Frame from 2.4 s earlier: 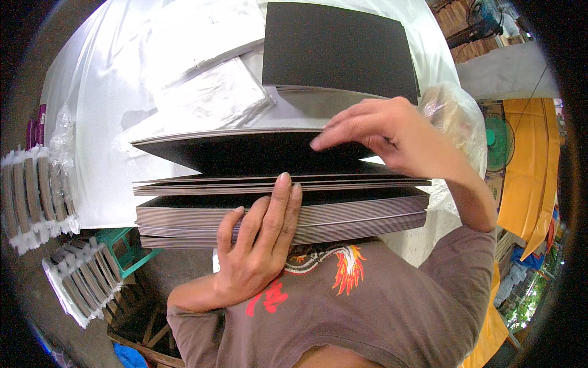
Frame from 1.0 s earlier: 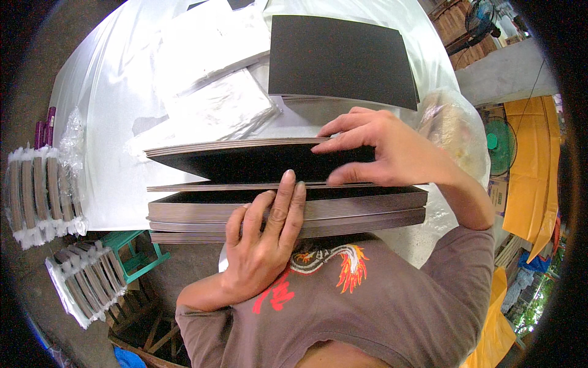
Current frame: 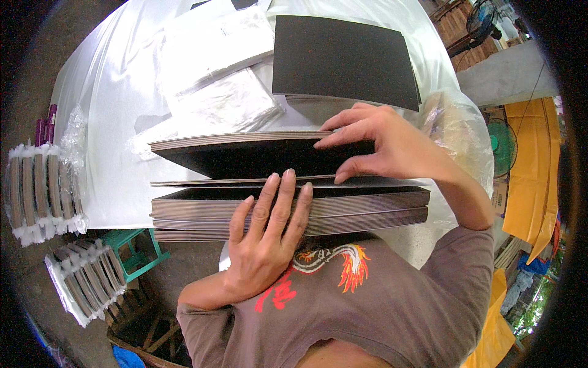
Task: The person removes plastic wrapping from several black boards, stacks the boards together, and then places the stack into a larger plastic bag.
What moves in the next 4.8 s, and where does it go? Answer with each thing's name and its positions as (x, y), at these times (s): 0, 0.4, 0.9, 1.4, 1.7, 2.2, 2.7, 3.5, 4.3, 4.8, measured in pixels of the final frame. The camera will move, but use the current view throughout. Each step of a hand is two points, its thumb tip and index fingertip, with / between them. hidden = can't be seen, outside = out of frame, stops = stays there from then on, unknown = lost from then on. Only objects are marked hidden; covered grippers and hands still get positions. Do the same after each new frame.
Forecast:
left hand: (289, 225)/(303, 187) (293, 222)/(303, 191) (293, 222)/(304, 191) (293, 224)/(309, 197) (293, 226)/(305, 198) (292, 231)/(307, 204) (296, 231)/(310, 202) (301, 224)/(307, 199) (295, 225)/(307, 198) (295, 230)/(308, 203)
right hand: (341, 183)/(326, 144) (341, 181)/(325, 139) (344, 149)/(322, 139) (345, 166)/(323, 152) (345, 176)/(323, 159) (348, 190)/(322, 147) (348, 176)/(327, 158) (344, 183)/(322, 158) (343, 192)/(322, 158) (343, 189)/(322, 152)

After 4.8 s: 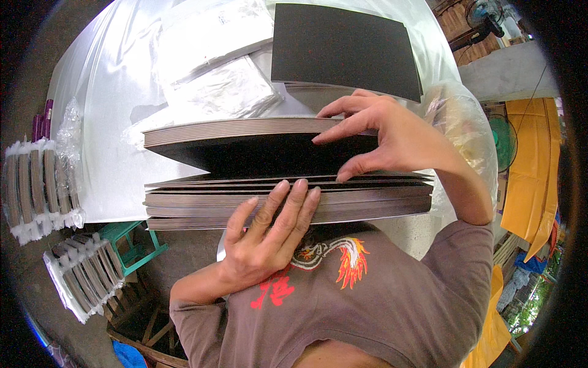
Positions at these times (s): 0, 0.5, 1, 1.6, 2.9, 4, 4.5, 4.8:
right hand: (345, 179)/(323, 139) (343, 167)/(324, 147) (343, 165)/(323, 146) (341, 154)/(316, 144) (349, 185)/(321, 139) (344, 172)/(320, 150) (341, 173)/(317, 148) (340, 169)/(317, 147)

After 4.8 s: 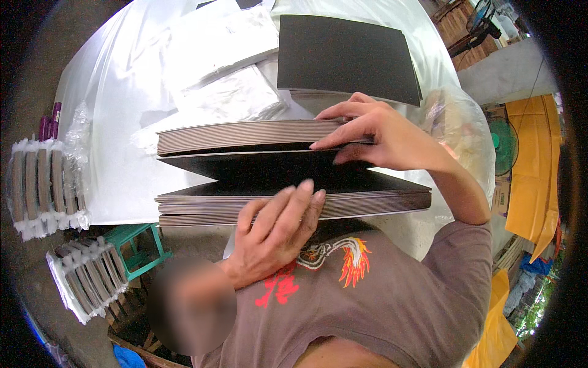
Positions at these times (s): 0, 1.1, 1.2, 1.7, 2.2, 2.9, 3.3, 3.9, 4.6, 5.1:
left hand: (303, 220)/(316, 193) (303, 229)/(314, 205) (304, 230)/(315, 206) (303, 223)/(319, 205) (301, 215)/(316, 191) (300, 221)/(315, 198) (300, 224)/(317, 205) (304, 224)/(317, 207) (302, 224)/(317, 206) (300, 227)/(319, 211)
right hand: (342, 166)/(320, 146) (348, 184)/(319, 142) (347, 182)/(319, 143) (345, 183)/(318, 152) (342, 156)/(316, 143) (351, 188)/(314, 144) (350, 187)/(314, 143) (352, 170)/(323, 158) (352, 196)/(323, 151) (350, 177)/(323, 148)

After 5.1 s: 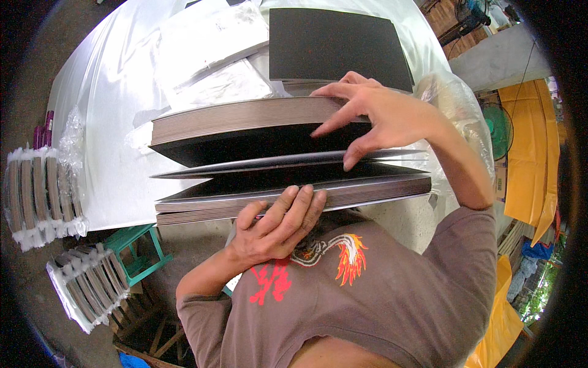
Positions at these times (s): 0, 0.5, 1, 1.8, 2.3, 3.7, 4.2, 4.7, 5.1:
stack of black boards: (270, 127) (272, 132) (272, 129) (272, 129) (272, 130) (273, 127) (273, 127) (275, 127) (273, 142)
left hand: (301, 213)/(320, 196) (305, 207)/(318, 190) (304, 208)/(318, 191) (307, 209)/(318, 189) (306, 213)/(315, 193) (299, 215)/(316, 194) (305, 217)/(317, 198) (303, 216)/(321, 198) (175, 217)/(112, 140)
right hand: (349, 159)/(320, 132) (349, 177)/(322, 138) (350, 176)/(322, 133) (343, 159)/(320, 133) (345, 168)/(322, 133) (352, 176)/(323, 130) (352, 176)/(323, 129) (344, 142)/(308, 99) (350, 157)/(324, 112)

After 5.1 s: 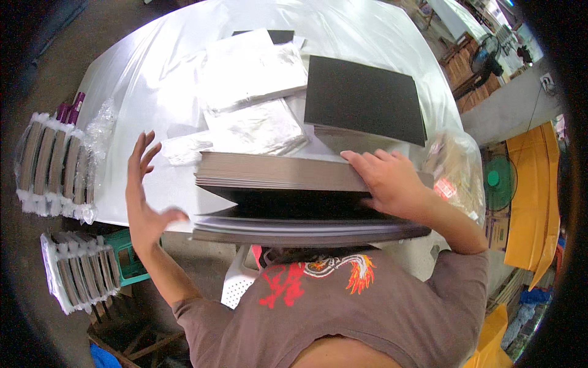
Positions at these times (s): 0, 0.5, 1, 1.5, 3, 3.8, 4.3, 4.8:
stack of black boards: (303, 178) (314, 170) (227, 169) (130, 202) (96, 132) (149, 115) stops
thin stack of black boards: (311, 233) (311, 233) (311, 233) (311, 233) (299, 201) (324, 215) (309, 208) (364, 112)
left hand: (210, 226)/(164, 142) (255, 188)/(232, 144) (166, 201)/(135, 170) (117, 241)/(100, 234) (105, 176)/(115, 163) (130, 144)/(143, 146) (216, 192)/(201, 157) (289, 76)/(287, 78)
right hand: (366, 199)/(350, 158) (398, 197)/(412, 153) (332, 168)/(344, 126) (185, 167)/(185, 131) (303, 234)/(249, 186) (320, 221)/(307, 199) (399, 216)/(404, 192) (431, 72)/(441, 61)

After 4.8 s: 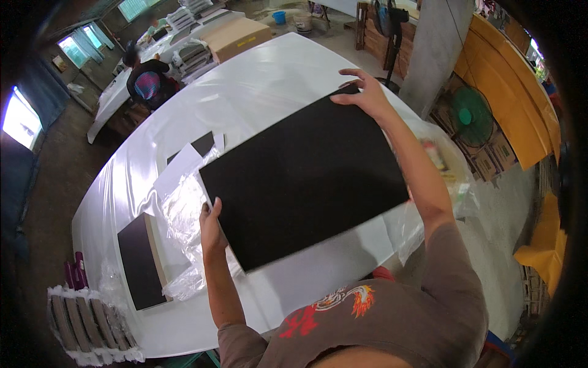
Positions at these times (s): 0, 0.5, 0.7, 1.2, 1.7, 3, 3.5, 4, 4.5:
thin stack of black boards: (303, 179) (305, 175) (313, 176) (314, 174) (342, 176) (303, 300) (309, 315) (312, 324) (312, 325)
stack of black boards: (297, 161) (297, 161) (297, 161) (303, 161) (312, 139) (274, 300) (298, 307) (302, 313) (298, 310)
left hand: (220, 199)/(222, 196) (251, 185)/(249, 188) (259, 188)/(262, 192) (267, 179)/(254, 180) (303, 225)/(264, 208) (203, 365)/(192, 308) (315, 313)/(308, 292) (313, 319)/(310, 296) (317, 321)/(318, 302)
right hand: (335, 103)/(340, 78) (343, 113)/(349, 117) (343, 116)/(341, 130) (346, 115)/(342, 129) (377, 100)/(367, 104) (375, 284)/(372, 202) (424, 265)/(360, 239) (359, 289)/(320, 265) (338, 270)/(318, 267)

